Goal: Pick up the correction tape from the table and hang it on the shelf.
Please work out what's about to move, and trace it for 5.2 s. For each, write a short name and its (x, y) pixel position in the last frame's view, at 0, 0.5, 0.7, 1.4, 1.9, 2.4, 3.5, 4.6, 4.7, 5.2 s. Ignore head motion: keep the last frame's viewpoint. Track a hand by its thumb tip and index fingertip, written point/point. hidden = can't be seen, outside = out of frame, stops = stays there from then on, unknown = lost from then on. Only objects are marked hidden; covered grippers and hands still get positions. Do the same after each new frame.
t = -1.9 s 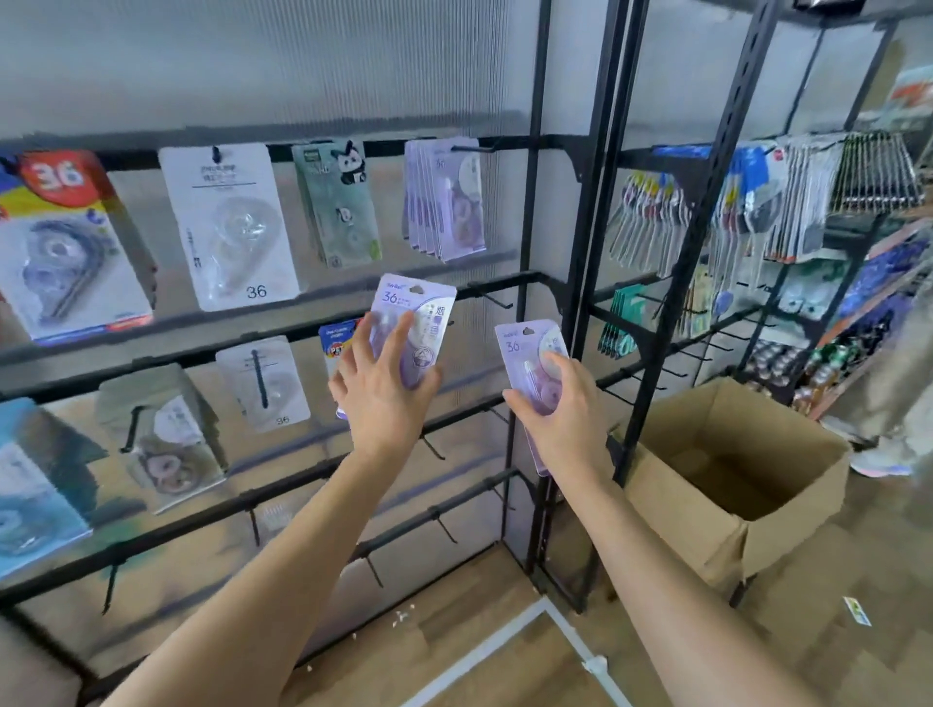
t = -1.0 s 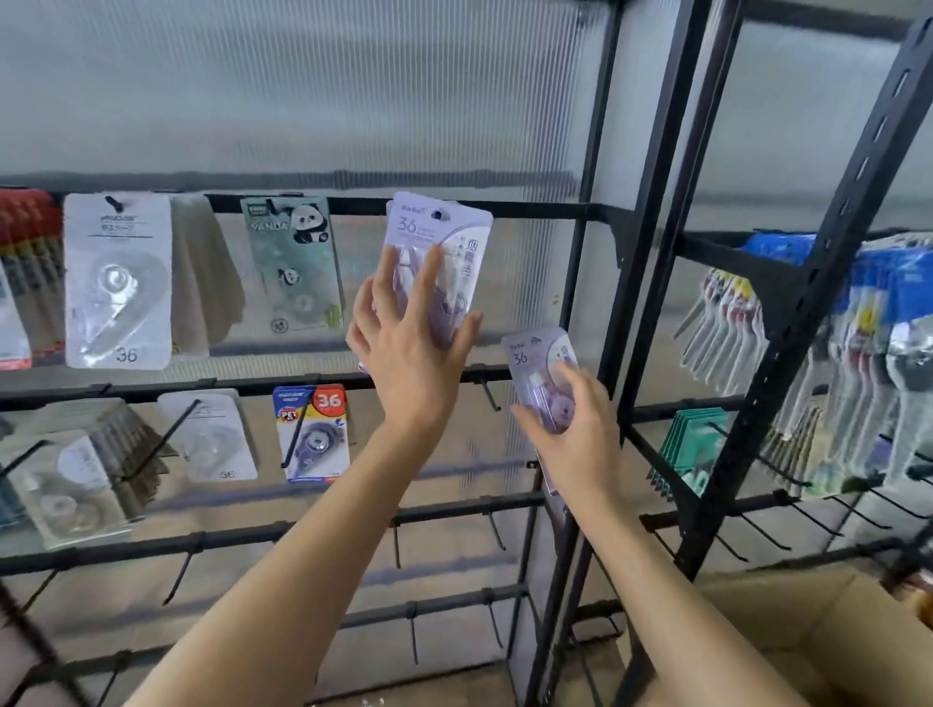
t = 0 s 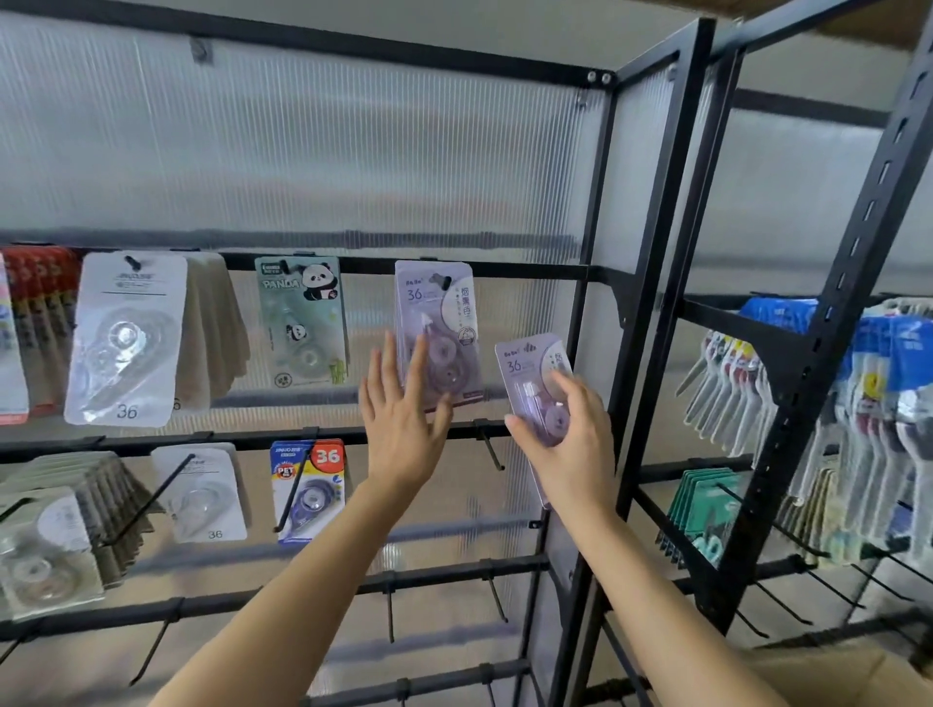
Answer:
purple correction tape pack: (542, 401) (466, 336) (462, 343) (437, 337) (436, 343) hidden hidden hidden hidden hidden
left hand: (451, 391)/(421, 335) (377, 383)/(344, 334) (372, 388)/(342, 338) (344, 425)/(322, 375) (271, 627)/(244, 563) outside unknown
right hand: (508, 411)/(546, 372) (432, 360)/(478, 312) (420, 365)/(468, 319) (413, 400)/(447, 337) (366, 585)/(383, 520) outside unknown

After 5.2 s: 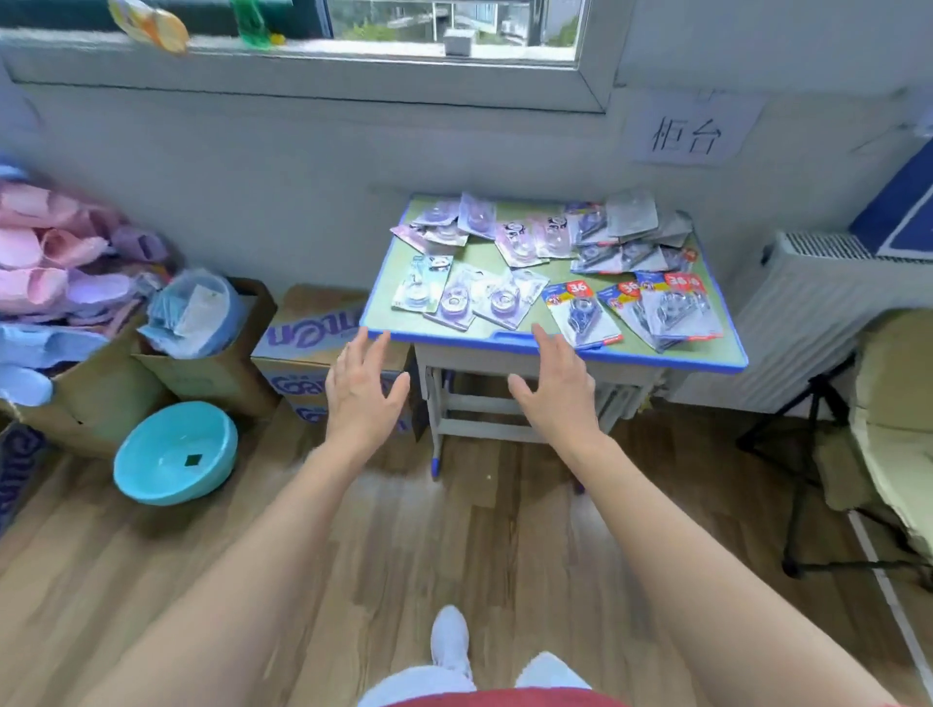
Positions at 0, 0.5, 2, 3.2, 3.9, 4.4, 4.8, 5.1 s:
purple correction tape pack: (437, 213) (437, 213) (438, 212) (446, 204) (515, 303) (493, 567) outside outside
purple correction tape pack: (477, 216) (477, 216) (470, 215) (500, 225) (540, 389) outside outside outside
left hand: (402, 368)/(381, 325) (408, 249)/(397, 221) (451, 219)/(439, 200) (452, 217)/(451, 197) (488, 321)/(522, 306) (441, 597)/(505, 567) outside outside
right hand: (511, 370)/(539, 321) (484, 255)/(504, 223) (453, 222)/(479, 215) (480, 235)/(506, 225) (506, 382)/(550, 388) (408, 693)/outside outside outside

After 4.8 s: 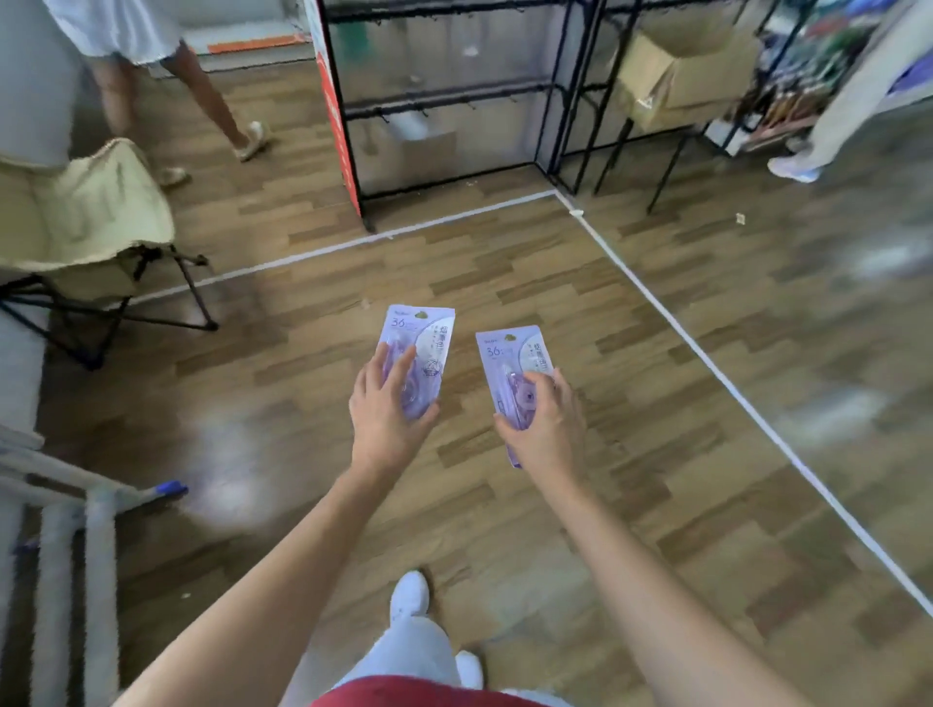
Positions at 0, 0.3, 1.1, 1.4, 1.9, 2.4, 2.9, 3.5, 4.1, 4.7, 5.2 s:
purple correction tape pack: (414, 360) (494, 287) (568, 104) (599, 61) outside outside outside outside outside outside outside
purple correction tape pack: (519, 388) (588, 320) (662, 113) (681, 64) outside outside outside outside outside hidden hidden
left hand: (438, 399)/(412, 348) (517, 326)/(499, 275) (592, 125)/(580, 85) (626, 71)/(607, 44) outside outside outside outside outside outside outside
right hand: (497, 419)/(523, 381) (569, 350)/(594, 315) (647, 131)/(668, 108) (667, 82)/(684, 60) (632, 4)/outside outside outside outside outside outside outside

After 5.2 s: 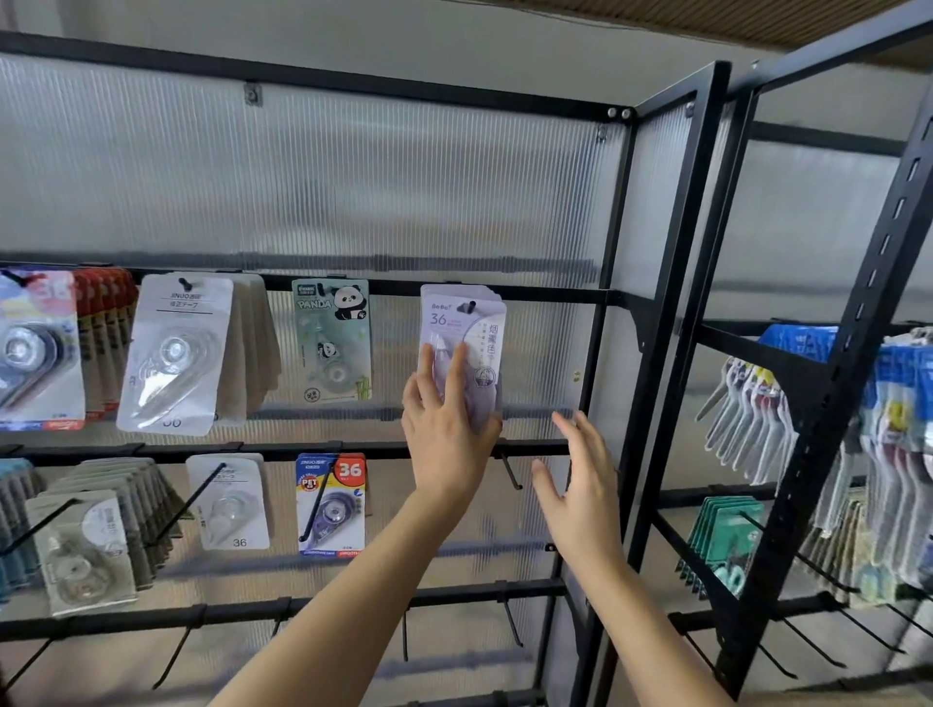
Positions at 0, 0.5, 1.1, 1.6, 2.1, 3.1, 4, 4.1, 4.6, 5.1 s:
left hand: (498, 414)/(458, 346) (479, 500)/(456, 425) outside/(215, 620) outside unknown
right hand: (535, 461)/(551, 418) (529, 503)/(547, 455) outside/(366, 645) outside unknown

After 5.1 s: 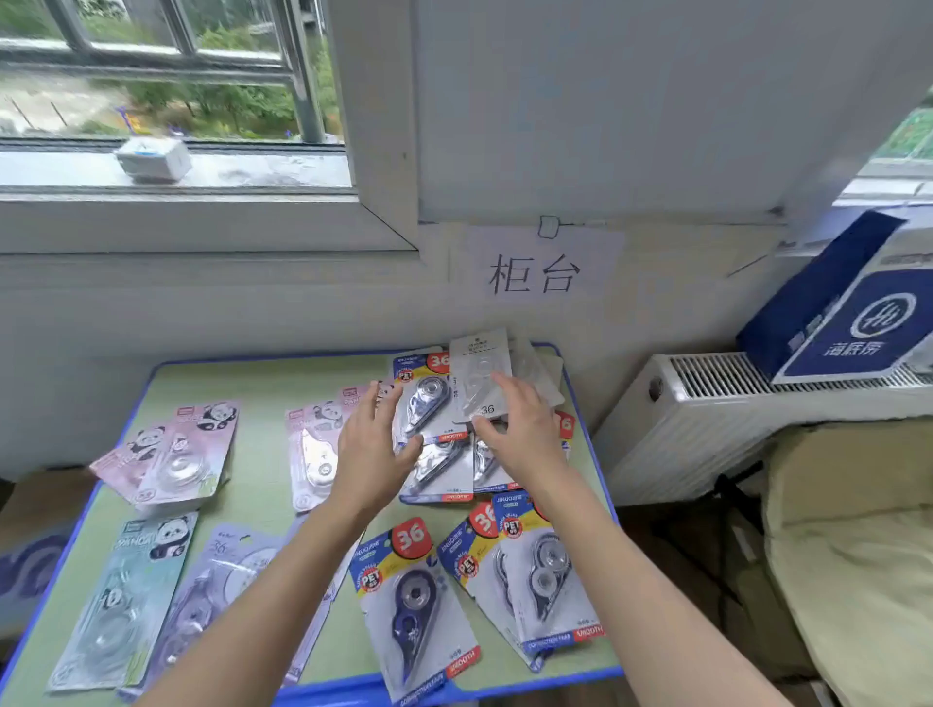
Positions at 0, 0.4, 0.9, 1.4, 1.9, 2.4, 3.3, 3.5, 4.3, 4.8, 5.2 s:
blue and red correction tape pack: (424, 396) (424, 396) (427, 390) (423, 392) (418, 390) (393, 427) outside outside hidden hidden hidden
white correction tape pack: (481, 375) (481, 375) (486, 367) (487, 368) (500, 374) (493, 420) outside outside hidden hidden hidden
left hand: (418, 429)/(398, 379) (438, 413)/(425, 375) (437, 390)/(433, 371) (455, 407)/(427, 372) (455, 410)/(416, 362) (425, 455)/(394, 397) outside/(513, 685) outside unknown
right hand: (474, 414)/(493, 368) (453, 407)/(467, 358) (461, 394)/(478, 360) (465, 397)/(496, 351) (475, 401)/(509, 355) (463, 457)/(506, 408) outside outside unknown

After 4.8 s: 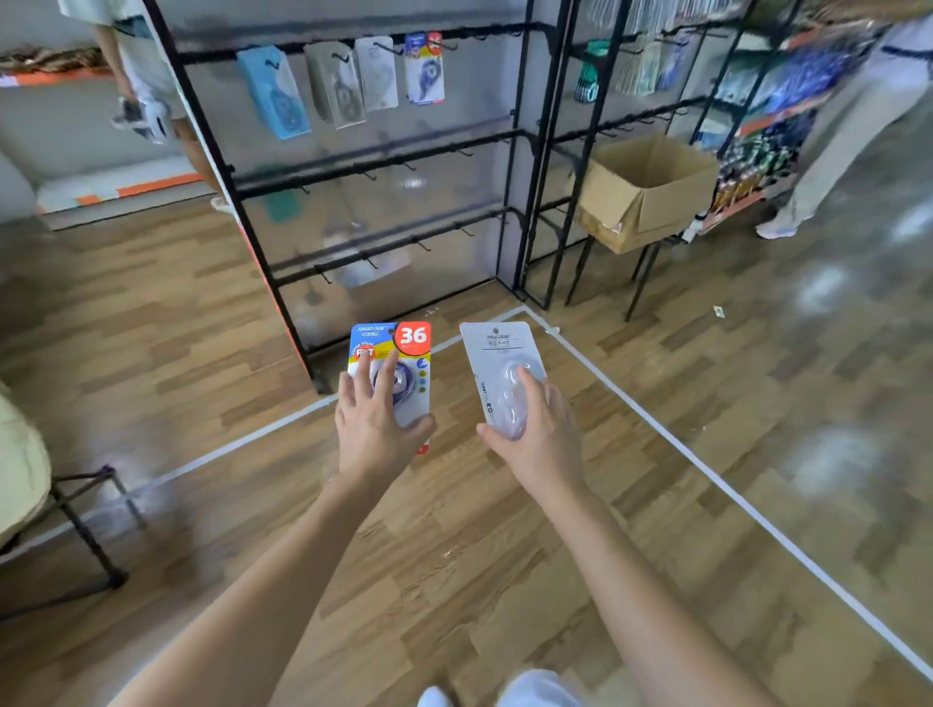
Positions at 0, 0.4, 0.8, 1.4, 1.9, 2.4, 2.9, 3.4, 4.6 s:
blue and red correction tape pack: (391, 382) (440, 275) (463, 192) (411, 115) (392, 98) (374, 104) (361, 110) (369, 114) (462, 77)
white correction tape pack: (506, 380) (540, 265) (549, 177) (479, 107) (432, 72) (412, 83) (386, 72) stops
left hand: (428, 415)/(389, 352) (468, 300)/(440, 255) (489, 210)/(458, 177) (435, 128)/(407, 105) (414, 109)/(387, 86) (397, 115)/(369, 94) (383, 124)/(358, 101) (391, 128)/(367, 106) (484, 95)/(461, 69)
right hand: (481, 424)/(521, 368) (520, 295)/(551, 256) (534, 205)/(556, 172) (468, 136)/(482, 105) (431, 99)/(436, 70) (413, 123)/(416, 77) (379, 102)/(388, 67) (399, 107)/(400, 79) (487, 115)/(485, 90)

